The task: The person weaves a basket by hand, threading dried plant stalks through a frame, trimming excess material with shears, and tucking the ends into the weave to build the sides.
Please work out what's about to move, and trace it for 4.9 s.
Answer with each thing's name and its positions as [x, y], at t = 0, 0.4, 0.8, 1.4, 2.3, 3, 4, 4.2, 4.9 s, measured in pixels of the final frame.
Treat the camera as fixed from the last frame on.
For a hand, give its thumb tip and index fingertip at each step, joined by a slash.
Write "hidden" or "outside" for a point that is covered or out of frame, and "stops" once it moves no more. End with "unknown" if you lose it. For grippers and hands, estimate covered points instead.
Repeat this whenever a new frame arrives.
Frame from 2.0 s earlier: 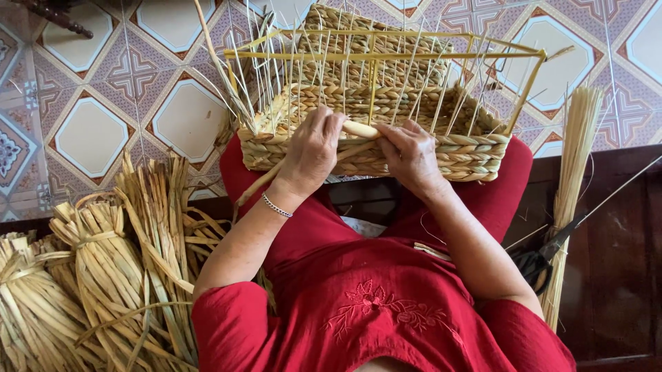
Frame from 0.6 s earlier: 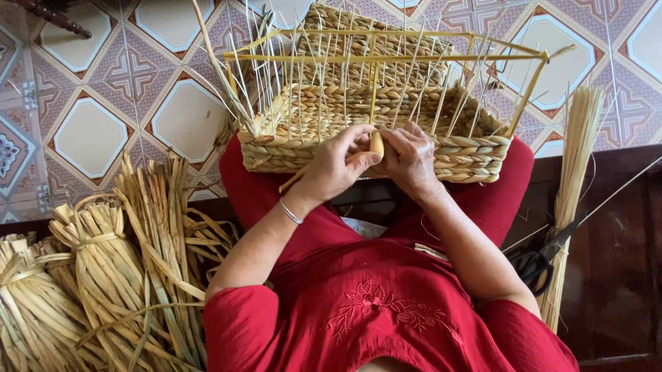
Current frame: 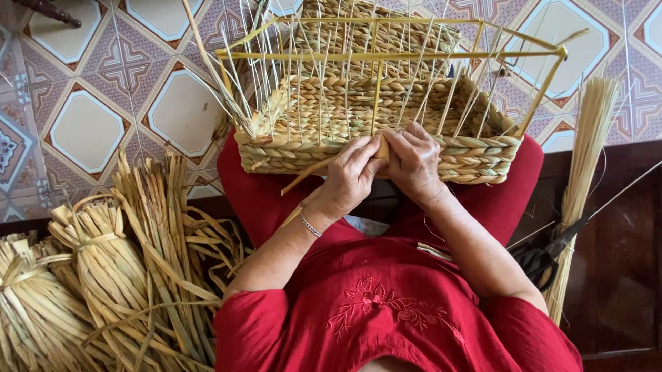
long dried plant stalk: [381, 151] [378, 147] [271, 188] [292, 73] [429, 85] [479, 79] [320, 150] [295, 158] [280, 153]
short dried plant stalk: [316, 167] [311, 164] [334, 152] [366, 138] [367, 112] [334, 85] [330, 176] [332, 175] [326, 173]
left hand: [384, 161]/[378, 137] [380, 151]/[377, 143] [354, 150]/[354, 141] [364, 127]/[365, 125] [364, 115]/[366, 109] [360, 125]/[359, 122] [305, 162]/[301, 154] [262, 154]/[270, 157] [220, 172]/[250, 165]
right hand: [385, 141]/[383, 131] [384, 147]/[382, 136] [384, 144]/[379, 134] [385, 126]/[391, 113] [380, 133]/[387, 115] [382, 128]/[382, 112] [376, 136]/[375, 126] [374, 136]/[376, 129] [371, 151]/[361, 138]

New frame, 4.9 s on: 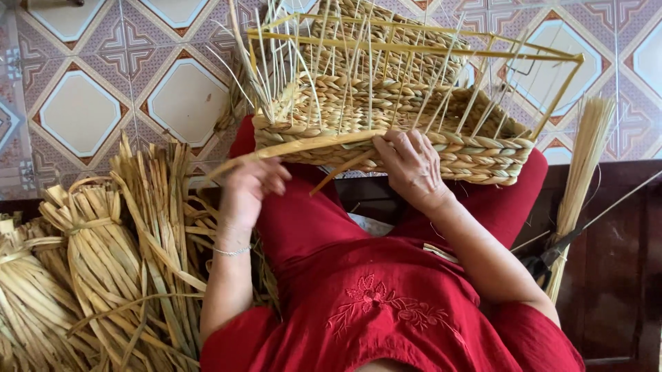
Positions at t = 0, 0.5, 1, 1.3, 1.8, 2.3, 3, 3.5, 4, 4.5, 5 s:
woven basket with yellow frame: [398, 117] [395, 123] [400, 119] [397, 121] [392, 123] [386, 128] [374, 121] [379, 122] [389, 115] [392, 113] [396, 114]
long dried plant stalk: [295, 147] [287, 160] [282, 194] [280, 197] [278, 195] [322, 187] [316, 190] [265, 199] [277, 196] [288, 182] [302, 91]
short dried plant stalk: [339, 169] [336, 151] [333, 133] [370, 131] [369, 162] [345, 146] [339, 151] [365, 158] hidden hidden hidden
thick dried plant stalk: hidden hidden hidden hidden hidden hidden [207, 154] [282, 139] [295, 139] [304, 143] [289, 148]
left hand: [232, 162]/[262, 156] [359, 133]/[366, 130] [368, 146]/[368, 145] [370, 162]/[367, 145] [348, 146]/[345, 144] [207, 159]/[202, 157] [208, 163]/[212, 152] [358, 144]/[356, 131] [369, 141]/[370, 136] [327, 168]/[327, 164] [359, 133]/[358, 123]
right hand: [385, 151]/[378, 137] [393, 141]/[391, 131] [387, 134]/[387, 126] [376, 138]/[378, 138] [392, 135]/[394, 132] [391, 136]/[399, 139] [384, 138]/[389, 137] [385, 145]/[385, 144] [384, 139]/[387, 135] [375, 133]/[367, 125] [383, 137]/[382, 128]

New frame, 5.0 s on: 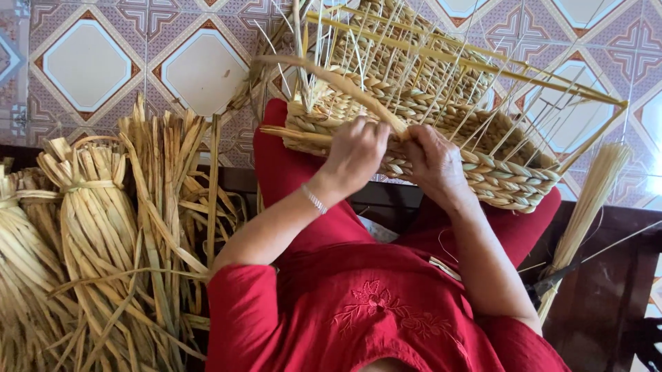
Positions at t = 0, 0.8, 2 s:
long dried plant stalk: [336, 81] [319, 160] [310, 144]
thick dried plant stalk: [310, 136] [349, 202] [316, 169]
left hand: [384, 134]/[384, 124] [376, 174]/[383, 157] [345, 160]/[354, 152]
right hand: [409, 143]/[409, 134] [397, 137]/[395, 134] [394, 147]/[385, 131]

